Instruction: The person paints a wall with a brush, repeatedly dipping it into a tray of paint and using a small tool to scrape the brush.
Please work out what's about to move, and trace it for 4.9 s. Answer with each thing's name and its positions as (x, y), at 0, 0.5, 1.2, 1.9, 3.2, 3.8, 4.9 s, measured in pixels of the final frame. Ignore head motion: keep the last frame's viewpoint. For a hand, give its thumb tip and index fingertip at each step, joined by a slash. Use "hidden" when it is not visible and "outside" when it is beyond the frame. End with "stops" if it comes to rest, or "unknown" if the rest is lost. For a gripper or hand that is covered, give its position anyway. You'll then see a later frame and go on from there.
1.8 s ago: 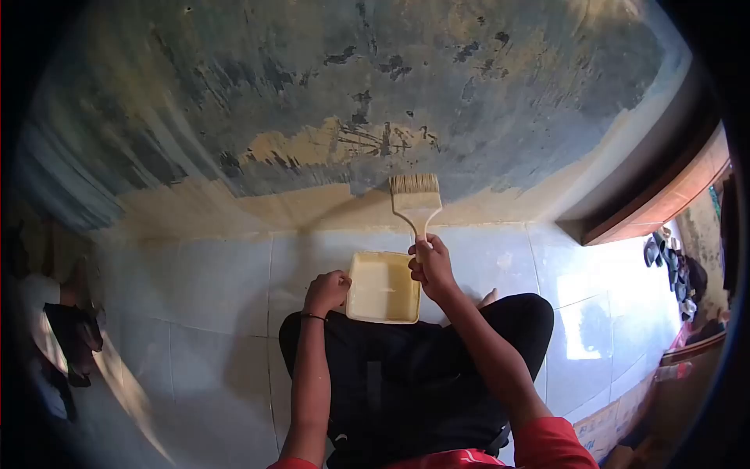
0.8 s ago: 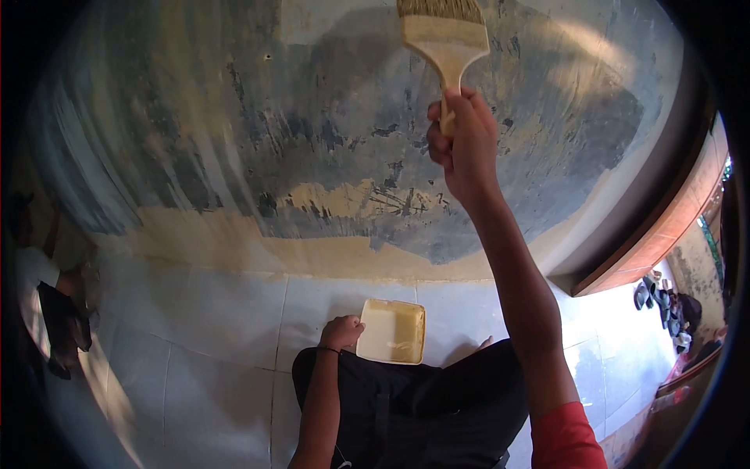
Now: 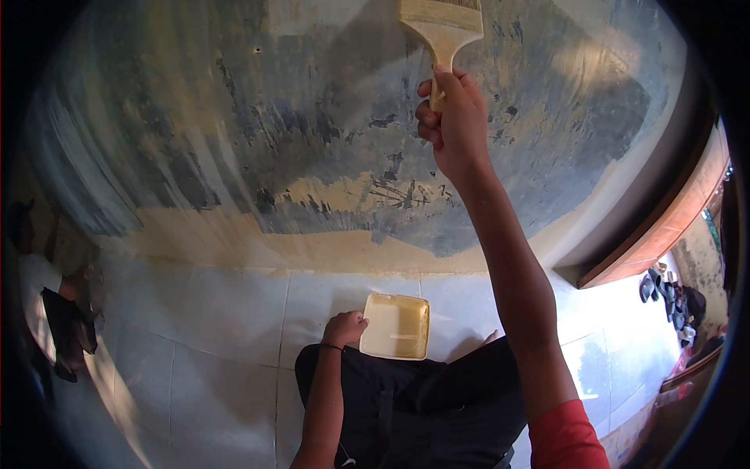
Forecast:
wide cream-colored paintbrush: (443, 29) (431, 131) (403, 260) (413, 93) (394, 97) (394, 226) (514, 260)
right hand: (441, 70)/(433, 72) (430, 171)/(423, 169) (403, 284)/(401, 288) (416, 140)/(408, 140) (396, 140)/(390, 139) (395, 258)/(393, 258) (522, 283)/(516, 284)

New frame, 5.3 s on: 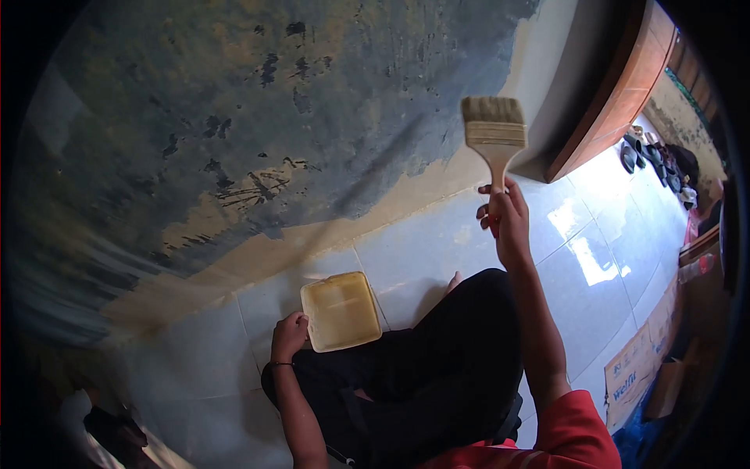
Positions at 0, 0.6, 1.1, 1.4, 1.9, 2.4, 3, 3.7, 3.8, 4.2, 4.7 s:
wide cream-colored paintbrush: (496, 143) (476, 176) (398, 229) (347, 302) (347, 303) (351, 301) (355, 306) (355, 308) (353, 306) (353, 300) (354, 295)
left hand: (306, 318)/(304, 319) (304, 317)/(305, 320) (312, 315)/(313, 318) (320, 311)/(320, 314) (338, 309)/(327, 289) (335, 308)/(329, 291) (310, 303)/(308, 306) (309, 304)/(305, 310) (311, 305)/(307, 311) stops
right hand: (497, 189)/(492, 175) (484, 218)/(478, 207) (419, 270)/(414, 263) (365, 320)/(365, 321) (361, 330)/(363, 331) (368, 325)/(368, 327) (369, 321)/(371, 321) (366, 322)/(366, 324) (366, 321)/(366, 321) stops

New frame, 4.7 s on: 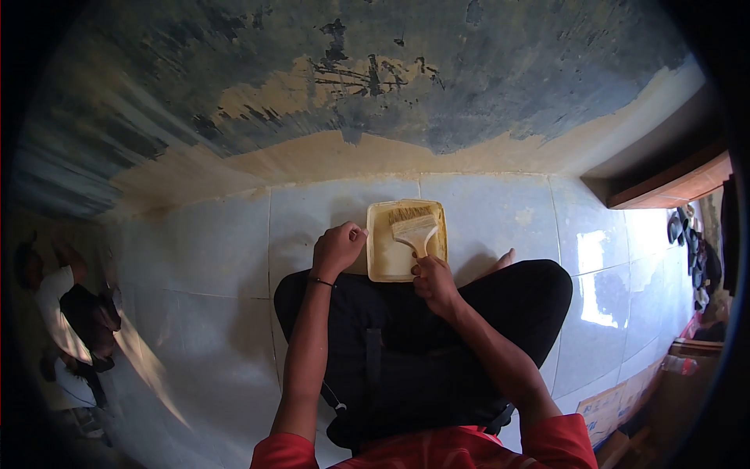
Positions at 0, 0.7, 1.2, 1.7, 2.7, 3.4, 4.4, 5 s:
wide cream-colored paintbrush: (416, 232) (419, 245) (413, 237) (397, 244) (409, 241) (405, 239) (410, 241) (403, 242)
right hand: (421, 262)/(417, 257) (419, 271)/(420, 271) (416, 261)/(416, 260) (409, 268)/(409, 269) (422, 241)/(441, 241) (421, 235)/(441, 232) (422, 243)/(440, 243) (420, 238)/(439, 238)

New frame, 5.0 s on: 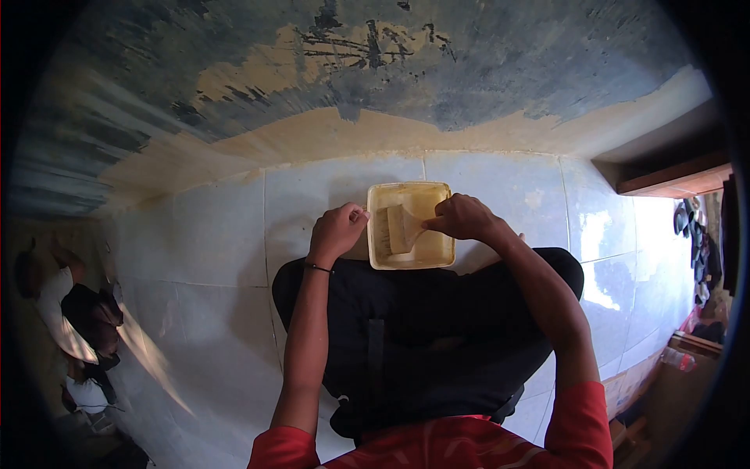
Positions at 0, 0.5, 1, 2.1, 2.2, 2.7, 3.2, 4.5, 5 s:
wide cream-colored paintbrush: (408, 227) (416, 214) (433, 198) (432, 234) (431, 234) (424, 235) (421, 237) (417, 218) (430, 186)
right hand: (426, 224)/(446, 223) (442, 214)/(464, 206) (463, 201)/(484, 196) (445, 234)/(460, 226) (444, 234)/(459, 226) (436, 236)/(455, 228) (434, 235)/(452, 230) (440, 218)/(460, 211) (475, 197)/(493, 188)

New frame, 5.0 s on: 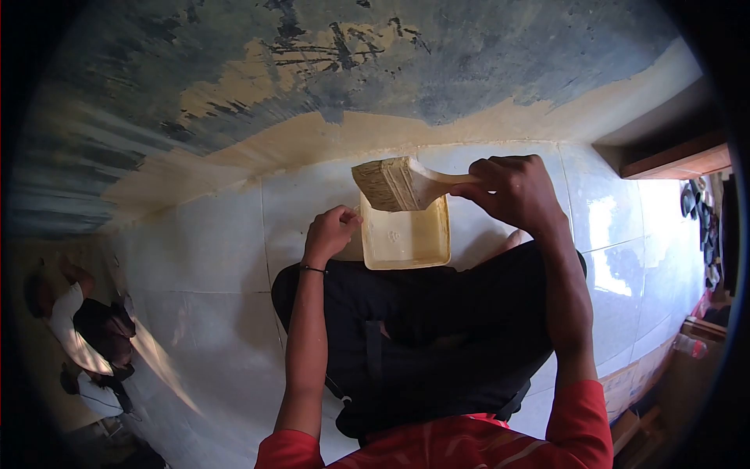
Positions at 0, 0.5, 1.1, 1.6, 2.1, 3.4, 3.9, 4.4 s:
wide cream-colored paintbrush: (412, 184) (424, 176) (428, 175) (431, 173) (425, 178) (416, 198) (401, 225) (393, 223)
right hand: (459, 193)/(480, 182) (480, 193)/(500, 177) unknown

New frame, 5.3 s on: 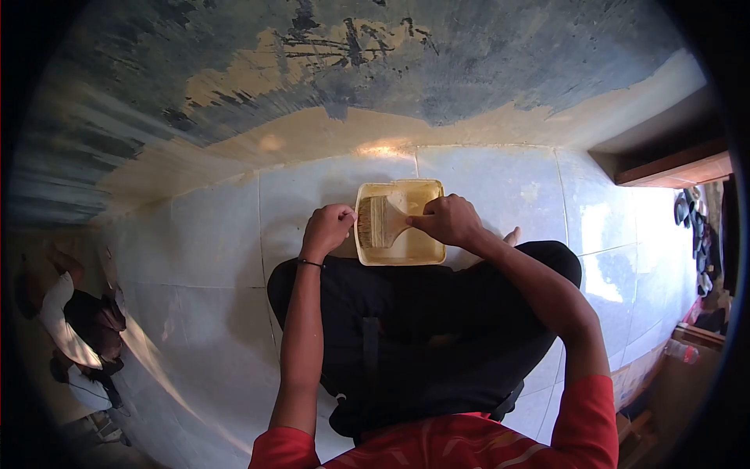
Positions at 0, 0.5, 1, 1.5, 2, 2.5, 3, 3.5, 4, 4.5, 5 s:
wide cream-colored paintbrush: (390, 222) (390, 222) (389, 221) (389, 222) (390, 222) (390, 222) (390, 222) (411, 217) (402, 221) (396, 228) (391, 229)
right hand: (412, 220)/(432, 225) (411, 221)/(430, 224) (410, 222)/(429, 225) (410, 222)/(428, 228) (410, 223)/(427, 228) (410, 224)/(427, 230) (409, 221)/(429, 227) (443, 233)/(444, 207) (432, 227)/(439, 233) (424, 224)/(434, 239) (411, 231)/(424, 242)

